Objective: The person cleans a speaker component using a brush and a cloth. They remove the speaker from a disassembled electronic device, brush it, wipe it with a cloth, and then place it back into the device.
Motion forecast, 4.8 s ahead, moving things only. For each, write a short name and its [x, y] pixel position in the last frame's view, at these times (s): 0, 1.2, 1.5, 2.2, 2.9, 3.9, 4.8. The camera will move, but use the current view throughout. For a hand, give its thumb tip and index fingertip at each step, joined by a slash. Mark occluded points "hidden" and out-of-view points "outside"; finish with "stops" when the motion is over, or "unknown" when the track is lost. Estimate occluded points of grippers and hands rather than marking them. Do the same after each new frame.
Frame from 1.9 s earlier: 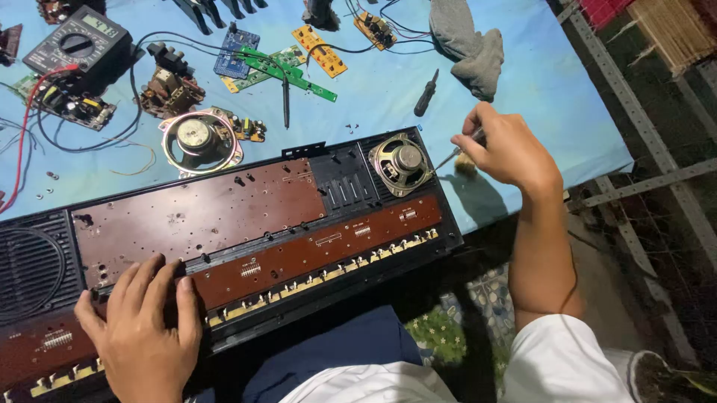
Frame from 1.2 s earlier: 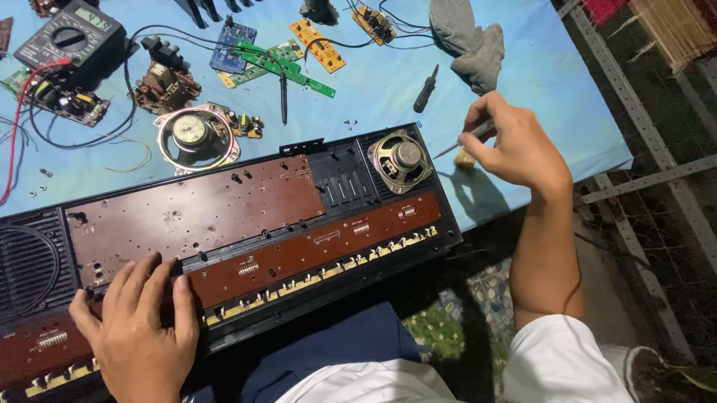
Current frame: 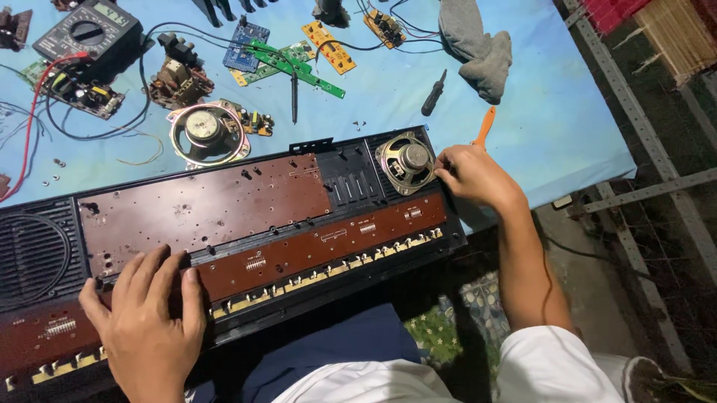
right hand: [437, 171]/[444, 175] [428, 142]/[424, 135] [373, 117]/[371, 110] [367, 124]/[369, 120] [374, 127]/[373, 122] stops

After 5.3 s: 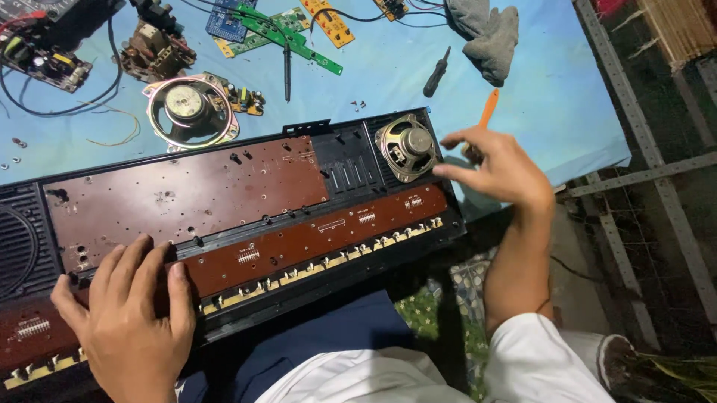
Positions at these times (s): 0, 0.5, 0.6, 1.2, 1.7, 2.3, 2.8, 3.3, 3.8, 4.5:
clear-handled tester screwdriver: hidden hidden hidden hidden hidden [422, 41] [452, 52] [433, 69] [464, 74] [463, 82]
round metal-framed speaker: [409, 147] [405, 144] [406, 144] [265, 96] [251, 81] stops
left hand: [176, 262]/[165, 247] [164, 263]/[156, 251] [170, 265]/[159, 248] [169, 267]/[158, 253] [162, 270]/[152, 256] [164, 272]/[150, 253] [166, 269]/[154, 250] [166, 266]/[156, 250] stops
right hand: [440, 172]/[442, 143] [402, 155]/[417, 128] [405, 149]/[422, 124] [267, 108]/[274, 65] [250, 93]/[263, 59] outside [448, 60]/[440, 41] [428, 74]/[428, 60] [463, 81]/[471, 70] [501, 108]/[509, 112]

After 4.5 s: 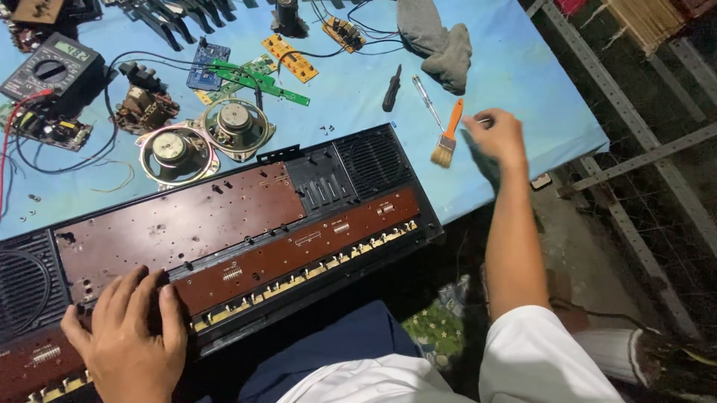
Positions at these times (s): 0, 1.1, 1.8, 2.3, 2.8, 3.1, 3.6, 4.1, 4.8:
round metal-framed speaker: [176, 154] [171, 158] [117, 140] [167, 161] [157, 172] [166, 174] [172, 167] [183, 163] [181, 165]
orange-handled paintbrush: [448, 135] [146, 147] [103, 195] [48, 135] outside outside outside outside [18, 13]
dark gray digital multimeter: [52, 71] [52, 71] [52, 71] [52, 71] [52, 71] [52, 71] [41, 84] [42, 86] [62, 72]
left hand: [166, 288]/[158, 275] [169, 294]/[153, 277] [40, 134]/[73, 121] [100, 144]/[148, 151] [90, 160]/[147, 165] [97, 162]/[150, 168] [109, 153]/[161, 162] [122, 152]/[167, 157] [119, 153]/[164, 160]
right hand: [465, 119]/[474, 122] [163, 168]/[183, 129] [147, 166]/[132, 120] [208, 80]/[179, 114] [132, 65]/[112, 57] [96, 71]/[69, 55] [62, 60]/[44, 59] [60, 67]/[51, 68] [114, 53]/[100, 35]

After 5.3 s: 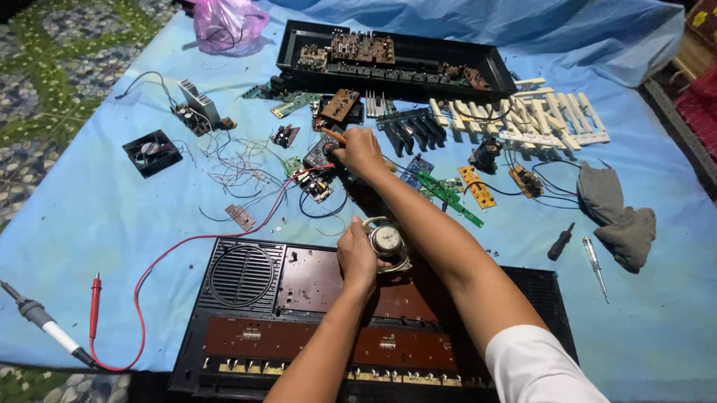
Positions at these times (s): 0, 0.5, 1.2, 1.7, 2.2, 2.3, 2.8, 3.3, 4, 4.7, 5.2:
round metal-framed speaker: [387, 243] [386, 244] [384, 243] [383, 242] [384, 242] [384, 243] [384, 236] [386, 237] [377, 231] [376, 225] [380, 224]
orange-handled paintbrush: [341, 139] [333, 142] [334, 145] [331, 137] [331, 136] [331, 135] [409, 144] [425, 199] [431, 251] [437, 283] [432, 256]
left hand: [355, 218]/[373, 233] [356, 219]/[375, 231] [356, 221]/[375, 234] [355, 220]/[376, 233] [357, 221]/[379, 237] [355, 221]/[377, 238] [351, 213]/[362, 238] [355, 211]/[368, 224] [339, 212]/[359, 220] stops
right hand: [333, 153]/[340, 149] [328, 154]/[335, 151] [324, 156]/[331, 150] [322, 150]/[334, 143] [327, 148]/[329, 144] [329, 149]/[332, 142] [401, 120]/[394, 137] [423, 185]/[421, 205] [424, 246]/[424, 251] [428, 273]/[436, 290] [439, 244]/[432, 266]

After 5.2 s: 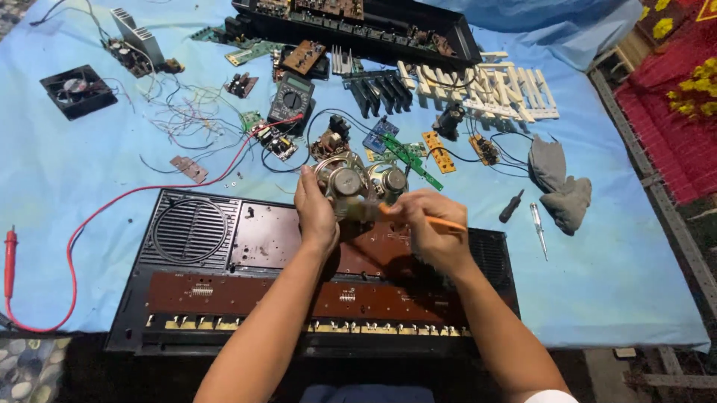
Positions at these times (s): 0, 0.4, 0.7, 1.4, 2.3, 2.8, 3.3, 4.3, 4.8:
round metal-framed speaker: [343, 185] [341, 178] [342, 185] [388, 184] [367, 181] [370, 222] [380, 222] [354, 214] [350, 225]
orange-handled paintbrush: [394, 212] [392, 217] [431, 193] hidden [483, 174] [475, 215] [421, 325] [477, 232] [432, 264]
left hand: [302, 169]/[320, 181] [299, 173]/[320, 172] [301, 170]/[325, 179] [376, 179]/[376, 173] [398, 188]/[378, 172] [397, 231]/[382, 220] [405, 234]/[395, 236] [378, 222]/[363, 218] [364, 224]/[356, 246]
right hand: [402, 199]/[394, 223] [397, 204]/[392, 223] [444, 174]/[425, 185] [382, 192]/[398, 170] [564, 129]/[486, 153] [503, 206]/[464, 223] [379, 320]/[382, 320] [502, 210]/[465, 233] [433, 265]/[422, 268]

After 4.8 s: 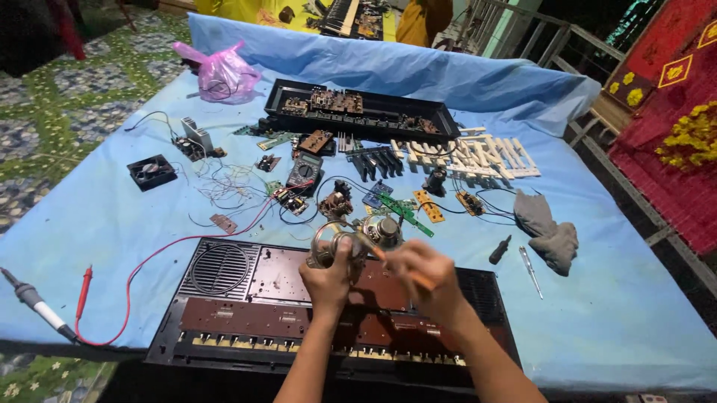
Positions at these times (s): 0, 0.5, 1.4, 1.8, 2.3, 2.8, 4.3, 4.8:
round metal-framed speaker: [337, 246] [330, 252] [347, 244] [364, 241] [369, 268] [337, 263] [348, 265] [350, 267]
orange-handled paintbrush: [392, 263] [387, 303] [413, 259] [423, 242] [421, 255] [426, 272] [433, 259] [438, 273]
left hand: [347, 244]/[343, 264] [321, 243]/[324, 246] [329, 238]/[349, 237] [339, 235]/[365, 234] [351, 252]/[366, 252] [318, 252]/[328, 268] [330, 251]/[340, 246] [332, 249]/[353, 257]
right hand: [391, 261]/[387, 269] [396, 305]/[388, 309] [382, 260]/[379, 244] [393, 248]/[386, 239] [393, 251]/[388, 250] [451, 239]/[420, 259] [458, 249]/[433, 258] [434, 257]/[422, 266]

